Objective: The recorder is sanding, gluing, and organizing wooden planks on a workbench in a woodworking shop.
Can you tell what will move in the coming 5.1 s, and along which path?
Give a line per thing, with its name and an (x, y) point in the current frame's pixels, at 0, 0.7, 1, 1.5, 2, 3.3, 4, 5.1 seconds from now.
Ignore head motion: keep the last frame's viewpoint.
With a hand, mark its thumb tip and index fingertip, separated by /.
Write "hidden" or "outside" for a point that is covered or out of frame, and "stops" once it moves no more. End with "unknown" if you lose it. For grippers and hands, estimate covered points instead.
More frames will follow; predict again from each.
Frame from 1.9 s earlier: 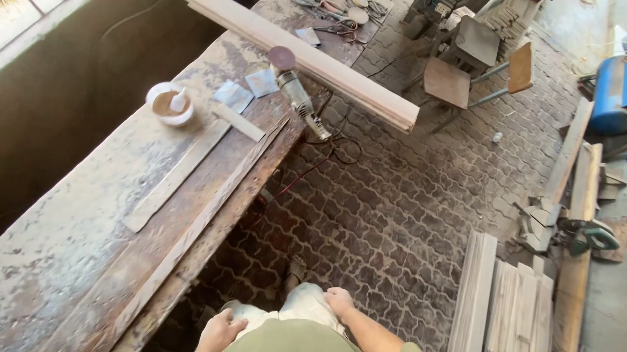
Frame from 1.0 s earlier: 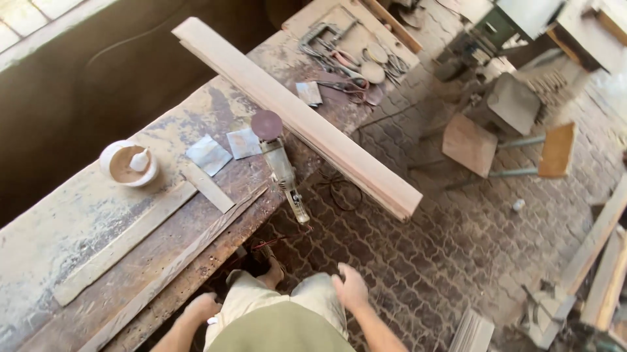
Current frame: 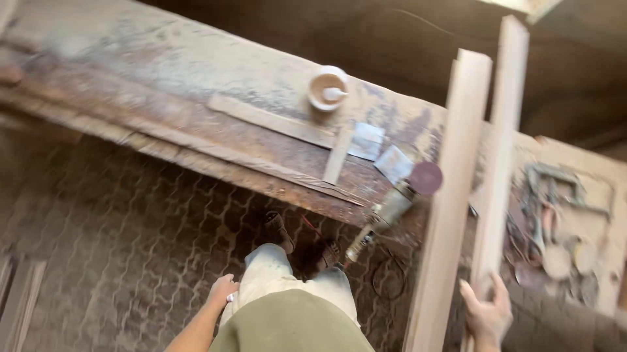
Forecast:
handheld disc sander: (392, 208) (392, 208) (392, 208) (392, 208) (400, 208) (123, 142) (20, 80) (297, 170)
long pale wooden plank: (495, 200) (235, 145) (171, 119) (209, 133) (200, 127) (200, 127) (182, 119) (187, 109)
left hand: (238, 284)/(233, 280) (199, 245)/(197, 251) (150, 179)/(142, 183) (146, 123)/(151, 110) (222, 186)/(222, 179) (114, 141)/(127, 137) (34, 90)/(13, 83) (296, 184)/(288, 159)
right hand: (463, 286)/(492, 275) (257, 182)/(256, 151) (228, 156)/(221, 128) (236, 140)/(236, 124) (383, 206)/(419, 214) (147, 191)/(161, 171) (206, 160)/(224, 132) (310, 207)/(345, 193)

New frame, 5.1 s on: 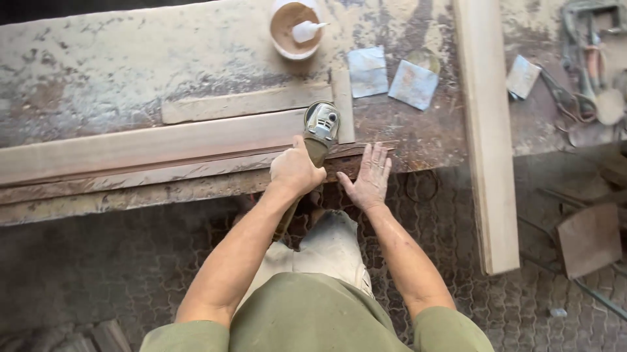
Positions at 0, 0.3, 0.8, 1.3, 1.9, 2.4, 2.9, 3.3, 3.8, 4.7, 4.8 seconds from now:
handheld disc sander: (312, 153) (225, 169) (289, 163) (220, 170) (95, 190) outside (120, 197) outside (89, 209) (75, 211) (9, 219)
long pale wooden plank: (137, 149) (137, 149) (137, 149) (137, 149) (137, 149) (138, 145) (153, 145) (154, 142) (146, 144) (181, 139) (181, 139)
left hand: (320, 169)/(294, 144) (240, 185)/(200, 172) (300, 180)/(270, 154) (243, 188)/(208, 171) (145, 196)/(116, 185) outside (165, 210)/(148, 184) outside (137, 217)/(104, 209) (128, 215)/(103, 205) (68, 221)/(39, 215)
right hand: (337, 177)/(369, 146) (336, 183)/(366, 147) (339, 183)/(370, 147) (343, 169)/(375, 139) (309, 161)/(336, 130) (292, 148)/(328, 119) (284, 154)/(317, 119) (278, 152)/(307, 118) (300, 152)/(310, 126) (305, 202)/(312, 180) (277, 207)/(285, 184)

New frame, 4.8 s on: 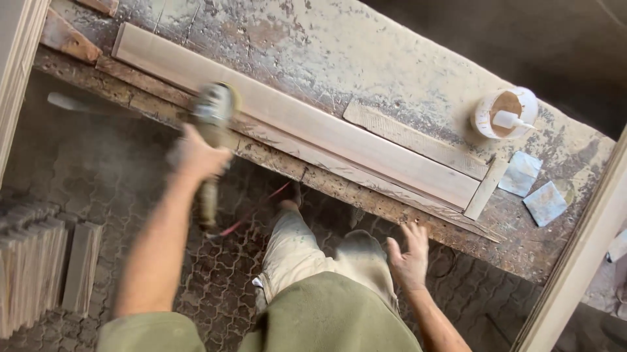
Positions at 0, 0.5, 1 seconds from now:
handheld disc sander: (211, 137) (204, 160) (357, 223)
left hand: (221, 154)/(196, 132) (212, 174)/(234, 161) (375, 258)/(398, 232)
right hand: (390, 242)/(404, 225) (247, 230)/(253, 195) (335, 274)/(334, 271)

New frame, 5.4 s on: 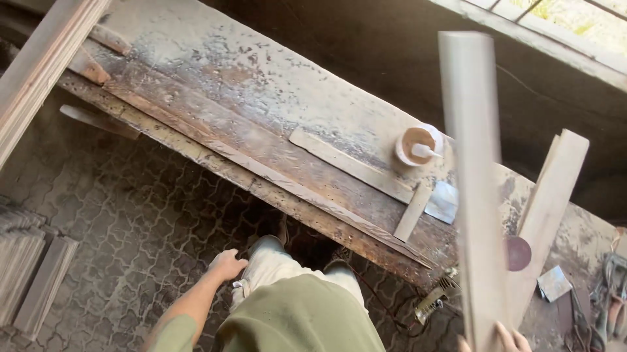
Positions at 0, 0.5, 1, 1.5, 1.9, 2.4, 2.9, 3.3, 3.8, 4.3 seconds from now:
handheld disc sander: (449, 286) (449, 286) (449, 286) (449, 286) (449, 286) (388, 263) (317, 236) (250, 211) (162, 129) (95, 79)
long pale wooden plank: (479, 210) (279, 162) (250, 154) (286, 170) (279, 163) (268, 150) stops
left hand: (244, 262)/(234, 252) (226, 270)/(218, 272) (201, 181)/(197, 172) (208, 138)/(215, 127) (217, 145)/(222, 139) (265, 262)/(264, 260) (297, 243)/(289, 240) (251, 215)/(259, 199) (178, 145)/(180, 131) (120, 104)/(104, 89)
right hand: (453, 333)/(485, 314) (330, 209)/(327, 181) (304, 189)/(316, 170) (298, 177)/(316, 159) (316, 189)/(332, 172) unknown

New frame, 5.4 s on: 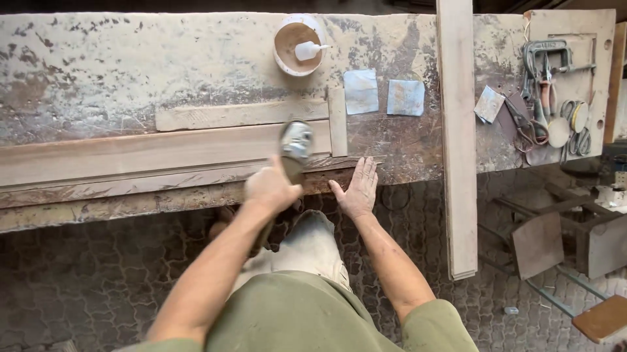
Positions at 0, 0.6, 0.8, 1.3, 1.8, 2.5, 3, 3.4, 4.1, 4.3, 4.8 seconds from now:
handheld disc sander: (291, 168) (45, 204) outside (34, 207) (304, 173) outside (92, 211) (297, 184) outside outside (195, 211)
long pale wooden plank: (157, 152) (157, 152) (157, 159) (108, 159) (140, 155) (108, 161) (108, 153) (131, 157) (134, 155) (123, 152) (142, 152)
left hand: (294, 188)/(269, 161) (104, 210)/(72, 201) outside (81, 218)/(37, 214) (302, 191)/(286, 165) outside (128, 223)/(92, 210) (297, 203)/(285, 180) outside outside (217, 221)/(184, 210)
right hand: (329, 185)/(362, 159) (310, 165)/(330, 150) (309, 163)/(327, 153) (309, 164)/(328, 143) (337, 182)/(357, 158) (320, 162)/(341, 146) (337, 166)/(351, 142) (355, 153)/(366, 140) (333, 151)/(360, 137) (332, 151)/(352, 135) (328, 188)/(335, 177)

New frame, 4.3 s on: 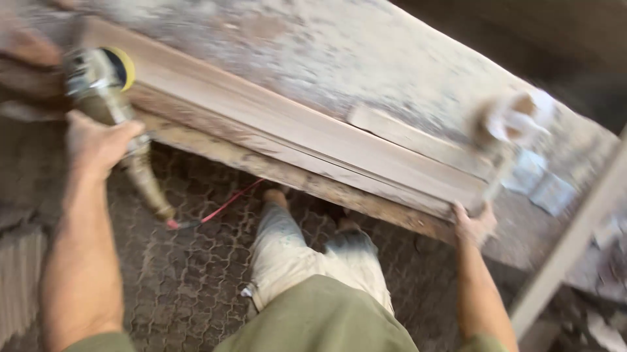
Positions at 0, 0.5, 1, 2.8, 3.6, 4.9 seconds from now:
handheld disc sander: (113, 115) (344, 213) (452, 284) (534, 236) stops
long pale wooden plank: (294, 122) (320, 135) (320, 135) (299, 124) (208, 87) hidden
left hand: (138, 130)/(100, 123) (361, 235)/(333, 208) (459, 321)/(453, 300) (294, 120)/(293, 91) (146, 182)/(129, 169) (283, 184)/(291, 163)
right hand: (457, 208)/(483, 203) (447, 243)/(455, 236) (399, 332)/(394, 320) (365, 236)/(378, 221) (204, 141)/(200, 139) (471, 306)/(475, 307)

